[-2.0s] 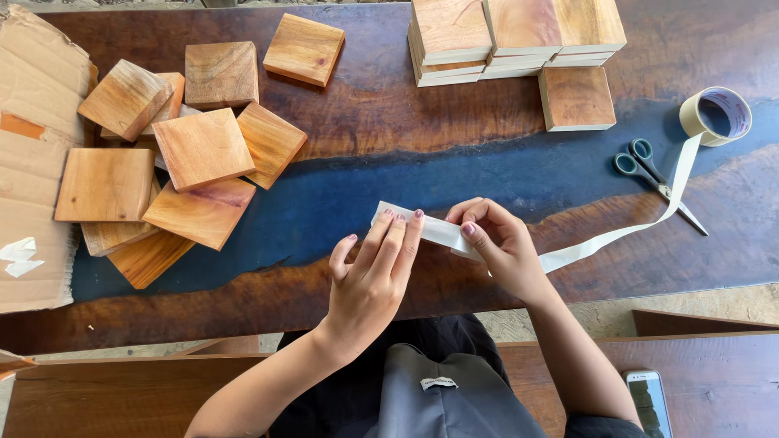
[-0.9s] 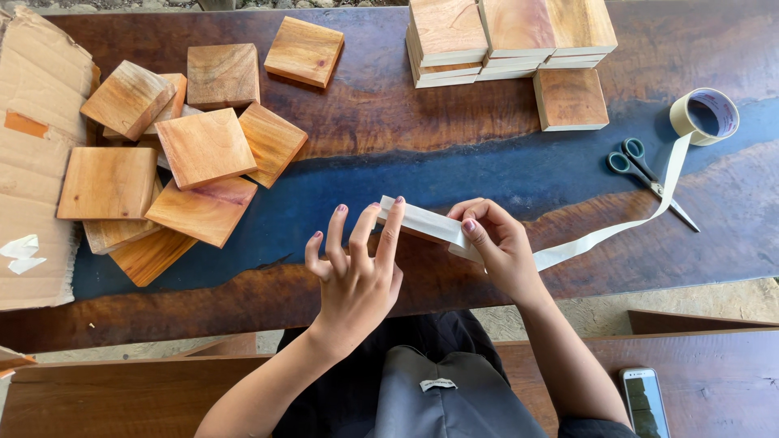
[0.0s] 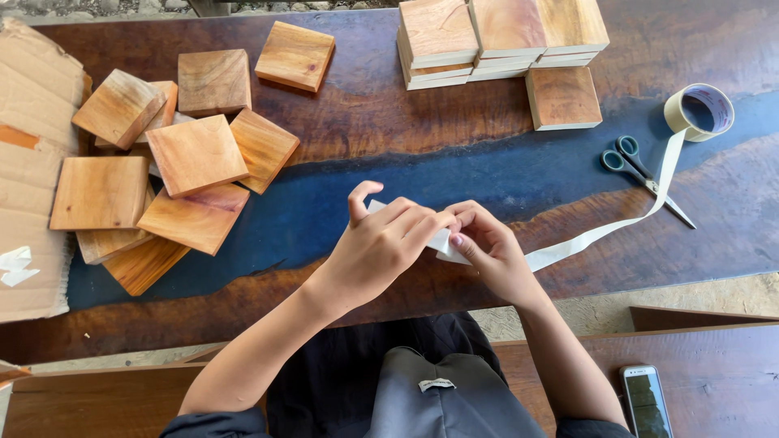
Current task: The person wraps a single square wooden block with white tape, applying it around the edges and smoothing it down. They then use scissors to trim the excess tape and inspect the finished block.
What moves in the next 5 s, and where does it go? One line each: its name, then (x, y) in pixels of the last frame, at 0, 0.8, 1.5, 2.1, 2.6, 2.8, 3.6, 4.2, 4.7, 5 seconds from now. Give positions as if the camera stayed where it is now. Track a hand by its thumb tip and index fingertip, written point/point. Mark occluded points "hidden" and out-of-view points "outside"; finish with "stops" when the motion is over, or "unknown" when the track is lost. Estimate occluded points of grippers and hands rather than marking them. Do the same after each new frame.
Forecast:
square wooden block: (411, 231) (385, 247) (383, 248) (390, 265) (389, 263) (390, 262) (390, 263) (394, 263) (412, 252) (401, 248)
left hand: (424, 220)/(438, 226) (392, 267)/(400, 283) (379, 277)/(384, 300) (368, 297)/(381, 329) (363, 296)/(379, 328) (363, 292)/(379, 327) (362, 310)/(378, 330) (370, 304)/(381, 323) (383, 246)/(372, 257) (375, 238)/(362, 238)
right hand: (452, 233)/(452, 242) (445, 269)/(455, 273) (447, 264)/(453, 263) (455, 275)/(469, 278) (455, 273)/(468, 276) (457, 271)/(467, 277) (460, 273)/(468, 280) (461, 269)/(469, 278) (455, 248)/(465, 261) (439, 245)/(449, 256)

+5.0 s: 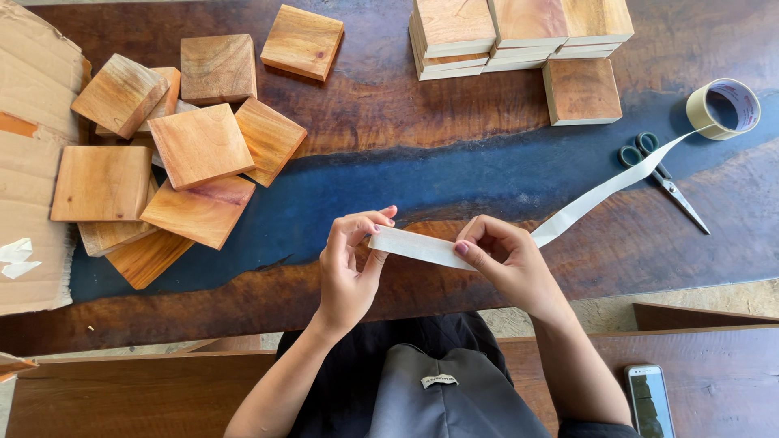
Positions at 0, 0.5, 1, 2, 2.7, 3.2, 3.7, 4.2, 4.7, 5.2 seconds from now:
square wooden block: (416, 248) (410, 239) (417, 237) (412, 236) (417, 237) (422, 234) (433, 242) (383, 230) (398, 248) (413, 249)
roll of white tape: (723, 108) (723, 108) (723, 108) (723, 108) (723, 108) (723, 108) (723, 108) (699, 125) (676, 125) (676, 125)
left hand: (390, 238)/(377, 238) (415, 269)/(386, 220) (458, 296)/(448, 240) (394, 268)/(369, 200) (452, 279)/(460, 225) (443, 245)/(450, 248) (441, 257)/(462, 263) (381, 254)/(403, 280) (360, 267)/(364, 297) (377, 258)/(359, 262)
right hand: (455, 246)/(466, 257) (457, 238)/(459, 239) (464, 236)/(478, 251) (461, 236)/(476, 253) (462, 238)/(473, 253) (476, 241)/(469, 239) (490, 263)/(490, 265) (463, 257)/(480, 249) (474, 259)/(483, 268) (475, 250)/(481, 266)

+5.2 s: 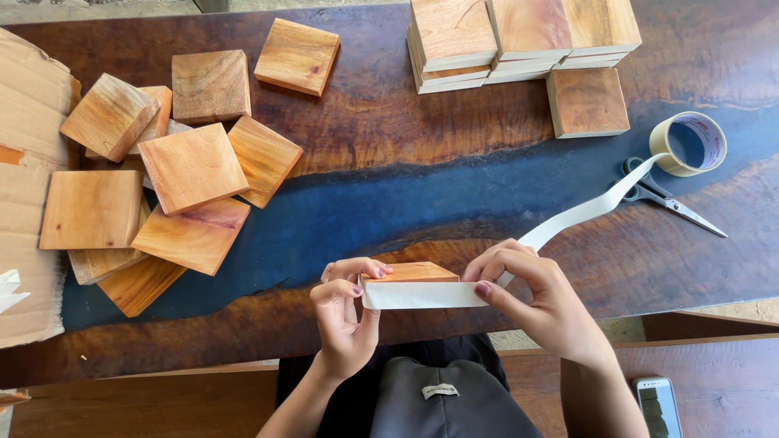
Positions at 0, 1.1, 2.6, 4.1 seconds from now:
left hand: (375, 292)/(355, 297) (359, 287)/(371, 299) (363, 286)/(368, 298) (356, 303)/(371, 335)
right hand: (477, 284)/(483, 300) (469, 284)/(481, 301) (463, 275)/(481, 293) (477, 294)/(492, 312)

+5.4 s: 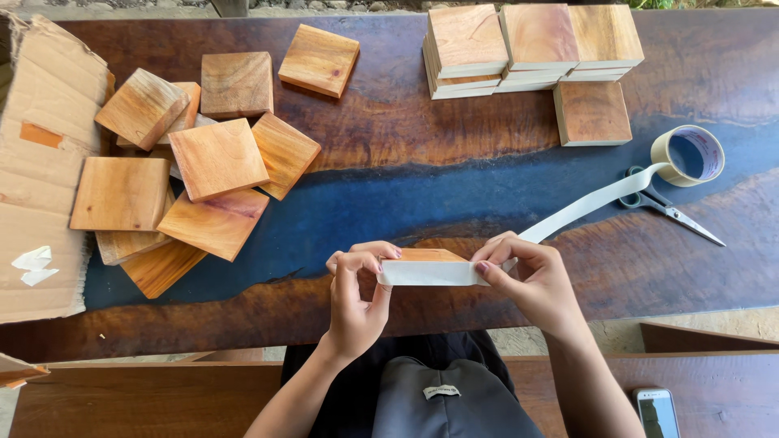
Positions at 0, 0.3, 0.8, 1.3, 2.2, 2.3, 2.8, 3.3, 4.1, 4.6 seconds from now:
left hand: (386, 266)/(379, 279) (390, 255)/(378, 250) (400, 253)/(390, 223) (428, 277)/(431, 238) (456, 279)/(471, 245) (459, 276)/(470, 250) (464, 268)/(473, 253) stops
right hand: (478, 268)/(488, 281) (464, 257)/(475, 271) (465, 251)/(473, 269) (469, 253)/(476, 272) (467, 255)/(473, 270) (468, 256)/(476, 271) (471, 253)/(477, 268) (479, 254)/(482, 271) (475, 246)/(487, 266) (472, 251)/(480, 268)

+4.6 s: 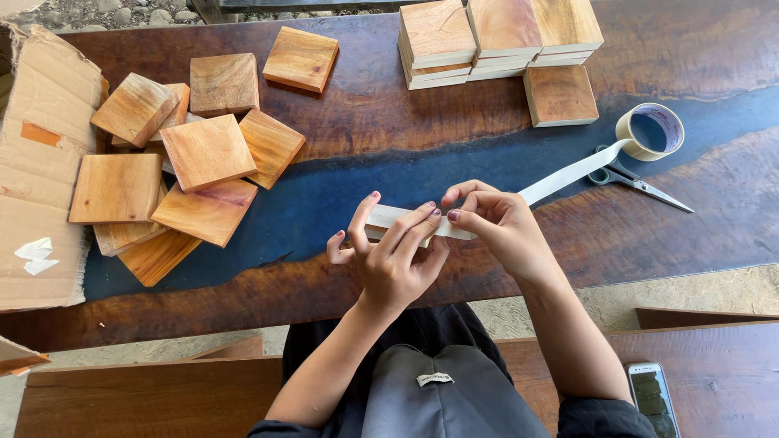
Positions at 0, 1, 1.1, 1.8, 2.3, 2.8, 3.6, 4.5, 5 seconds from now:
square wooden block: (399, 226) (400, 226) (400, 225) (399, 225) (405, 223) (417, 219) (396, 222) (407, 236) (409, 237)
roll of white tape: (650, 131) (650, 131) (650, 131) (650, 131) (650, 131) (652, 128) (628, 138) stops
left hand: (435, 229)/(439, 216) (439, 236)/(437, 216) (441, 239)/(438, 215) (432, 257)/(442, 214) (418, 215)/(441, 222) (408, 228)/(425, 225) (397, 240)/(407, 260) (408, 272)/(409, 288) (409, 278)/(423, 295)
right hand: (446, 218)/(455, 235) (457, 221)/(461, 236) (458, 220)/(459, 235) (442, 222)/(447, 238) (441, 226)/(446, 238) (458, 223)/(458, 226) (461, 231)/(470, 236) (464, 234)/(466, 239) (467, 234)/(473, 245)

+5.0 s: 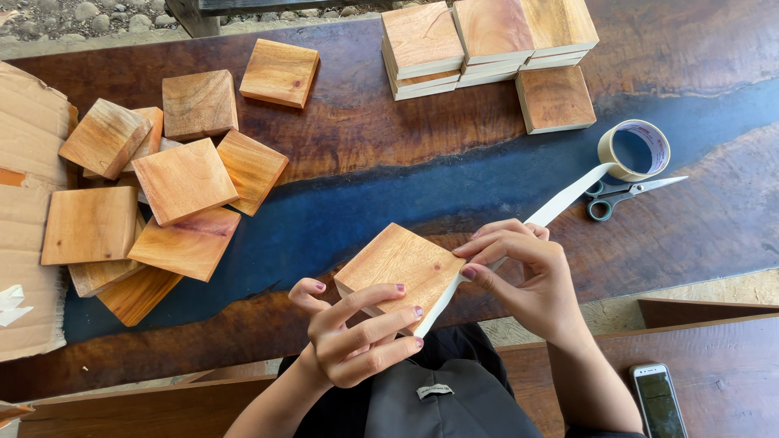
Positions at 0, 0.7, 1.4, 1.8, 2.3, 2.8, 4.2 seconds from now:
square wooden block: (399, 276) (416, 268) (410, 269) (409, 268) (408, 267) (404, 268) (412, 245)
left hand: (400, 327)/(417, 343) (386, 284)/(378, 295) (381, 283)/(377, 298) (379, 284)/(376, 298) (384, 281)/(378, 300) (383, 283)/(365, 300) (475, 282)/(435, 231)
right hand: (461, 268)/(468, 279) (466, 254)/(476, 264) (460, 251)/(479, 267) (460, 252)/(479, 266) (458, 252)/(472, 267) (455, 253)/(470, 265) (451, 233)/(467, 249)

